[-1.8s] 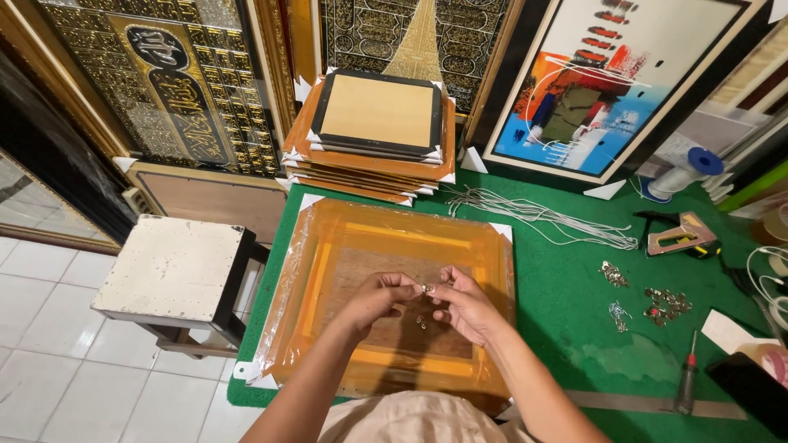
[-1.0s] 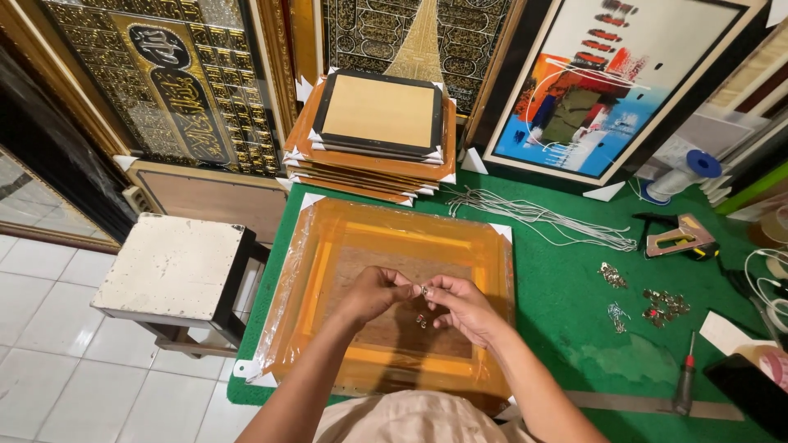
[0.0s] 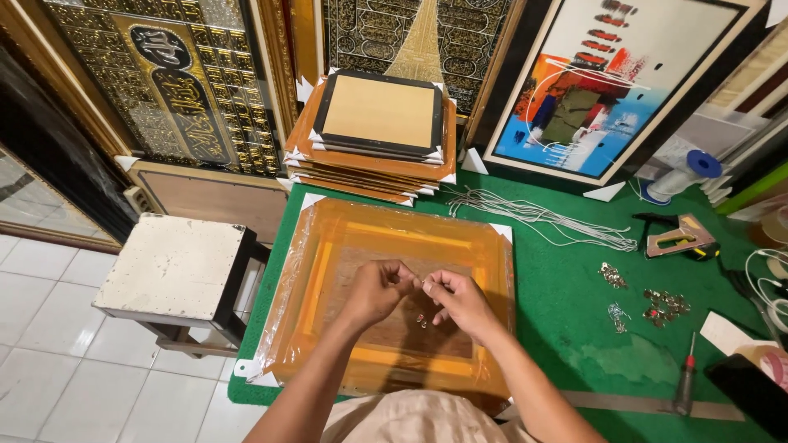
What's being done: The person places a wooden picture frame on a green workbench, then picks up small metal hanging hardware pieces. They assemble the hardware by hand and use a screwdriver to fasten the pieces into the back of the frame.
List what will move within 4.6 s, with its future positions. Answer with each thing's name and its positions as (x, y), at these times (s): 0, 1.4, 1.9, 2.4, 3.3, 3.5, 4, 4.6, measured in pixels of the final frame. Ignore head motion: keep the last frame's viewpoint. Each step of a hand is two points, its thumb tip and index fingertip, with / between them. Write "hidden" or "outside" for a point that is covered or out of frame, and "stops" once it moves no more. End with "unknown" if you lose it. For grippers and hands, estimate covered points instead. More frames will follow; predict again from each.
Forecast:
small metal ring hanger: (419, 283) (467, 285) (556, 334) (570, 338) (529, 311) (490, 298) (434, 288) (453, 291)
tiny silver screw: hidden hidden hidden (620, 306) (537, 312) (497, 298) (438, 287) (457, 290)
left hand: (418, 283)/(419, 284) (471, 288)/(469, 283) (560, 337)/(558, 335) (571, 341)/(571, 337) (526, 311)/(528, 310) (485, 301)/(489, 300) (436, 290)/(433, 284) (451, 295)/(453, 285)
right hand: (425, 287)/(424, 291) (490, 300)/(484, 301) (603, 353)/(597, 350) (619, 318)/(616, 314) (541, 320)/(536, 316) (502, 305)/(496, 300) (443, 293)/(440, 284) (457, 296)/(460, 284)

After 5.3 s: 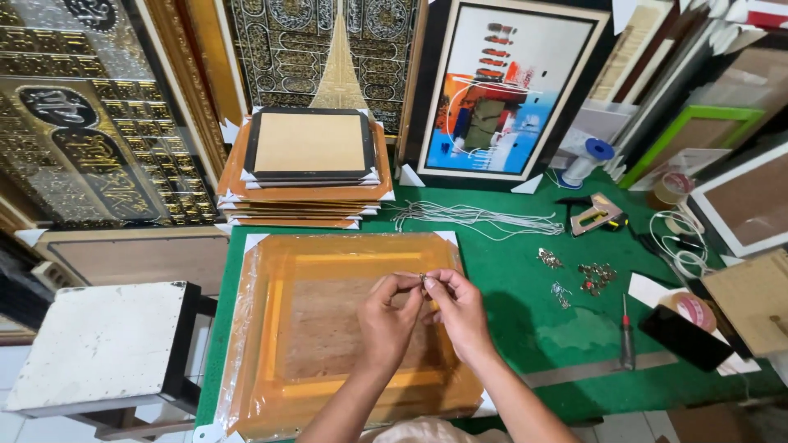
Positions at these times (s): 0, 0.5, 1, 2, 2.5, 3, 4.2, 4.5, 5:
small metal ring hanger: (422, 278) (428, 278) (463, 297) (523, 324) (412, 337) (309, 396) (303, 423) stops
tiny silver screw: (424, 277) (444, 286) (464, 296) hidden hidden hidden (306, 421) (303, 422) hidden
red and black screwdriver: (625, 332) (625, 332) (625, 332) (612, 313) (443, 323) (335, 379) (322, 434) stops
left hand: (418, 286)/(420, 287) (422, 285)/(427, 286) (456, 301)/(461, 303) (526, 329)/(527, 327) (411, 344)/(410, 336) (316, 397)/(320, 386) (296, 424)/(303, 420) (300, 424)/(303, 421) (296, 419)/(307, 411)
right hand: (428, 281)/(426, 279) (436, 274)/(428, 285) (470, 291)/(468, 310) (600, 331)/(611, 320) (426, 336)/(420, 331) (311, 391)/(315, 385) outside/(333, 425) outside/(328, 427) outside/(328, 432)

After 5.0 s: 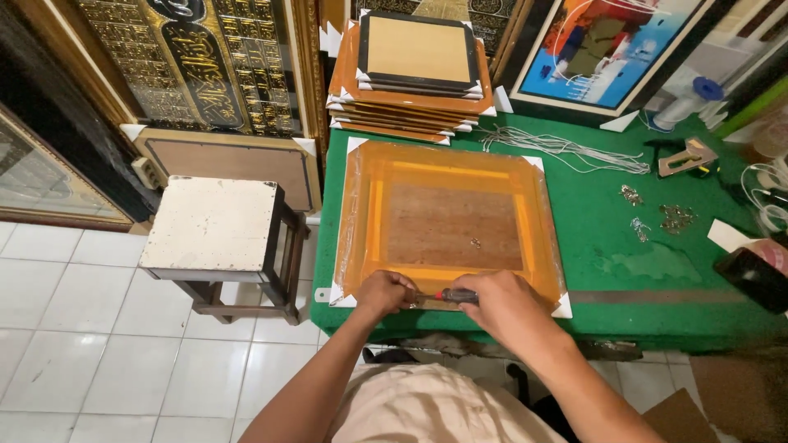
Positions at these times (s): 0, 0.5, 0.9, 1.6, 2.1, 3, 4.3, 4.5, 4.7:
red and black screwdriver: (449, 295) (439, 294) (435, 292) (434, 290) (420, 290) (425, 302) (416, 302) stops
right hand: (464, 305)/(456, 296) (448, 300)/(439, 297) (445, 299)/(432, 296) (437, 293)/(442, 267) (421, 279)/(445, 289) (438, 304)/(428, 271) (429, 297)/(436, 299) (414, 285)/(437, 293) (423, 301)/(431, 279)

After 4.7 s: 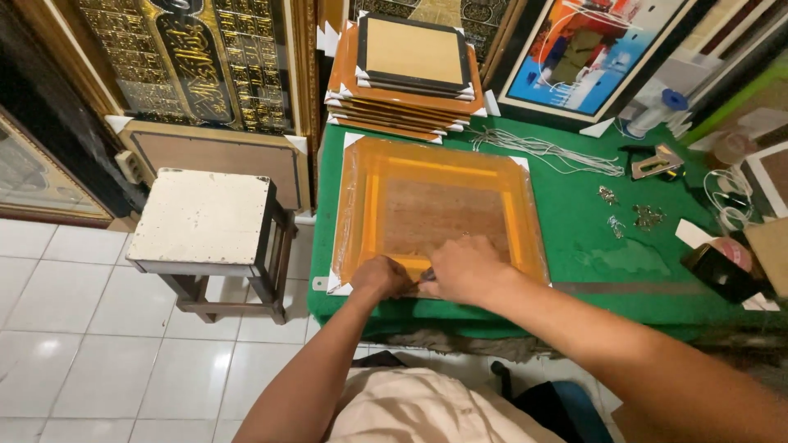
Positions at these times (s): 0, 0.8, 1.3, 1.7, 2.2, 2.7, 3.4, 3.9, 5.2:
right hand: (428, 285)/(434, 265) (441, 277)/(425, 284) (442, 280)/(437, 271) (424, 265)/(448, 269) (426, 267)/(438, 279) (431, 275)/(432, 278) (424, 275)/(434, 283) (438, 284)/(433, 288) (449, 277)/(444, 269)

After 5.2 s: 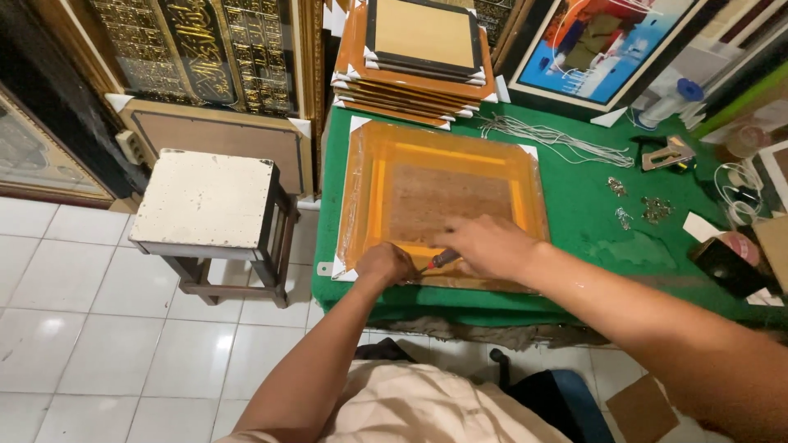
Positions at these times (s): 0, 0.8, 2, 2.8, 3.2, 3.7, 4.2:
right hand: (456, 266)/(451, 257) (458, 268)/(448, 264) (440, 262)/(454, 281) (436, 260)/(457, 269) (439, 268)/(461, 267) (436, 262)/(451, 261) (448, 263)/(445, 269)

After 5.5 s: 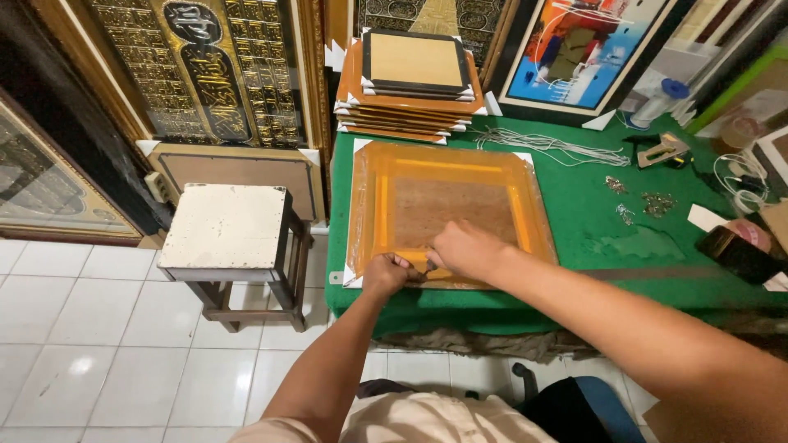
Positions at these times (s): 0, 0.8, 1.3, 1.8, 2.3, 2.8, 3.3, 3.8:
right hand: (429, 257)/(443, 259) (441, 267)/(445, 265) (448, 268)/(440, 248) (431, 262)/(446, 262) (448, 268)/(443, 263) (435, 265)/(449, 268) (457, 281)/(443, 271) (434, 259)/(447, 264)

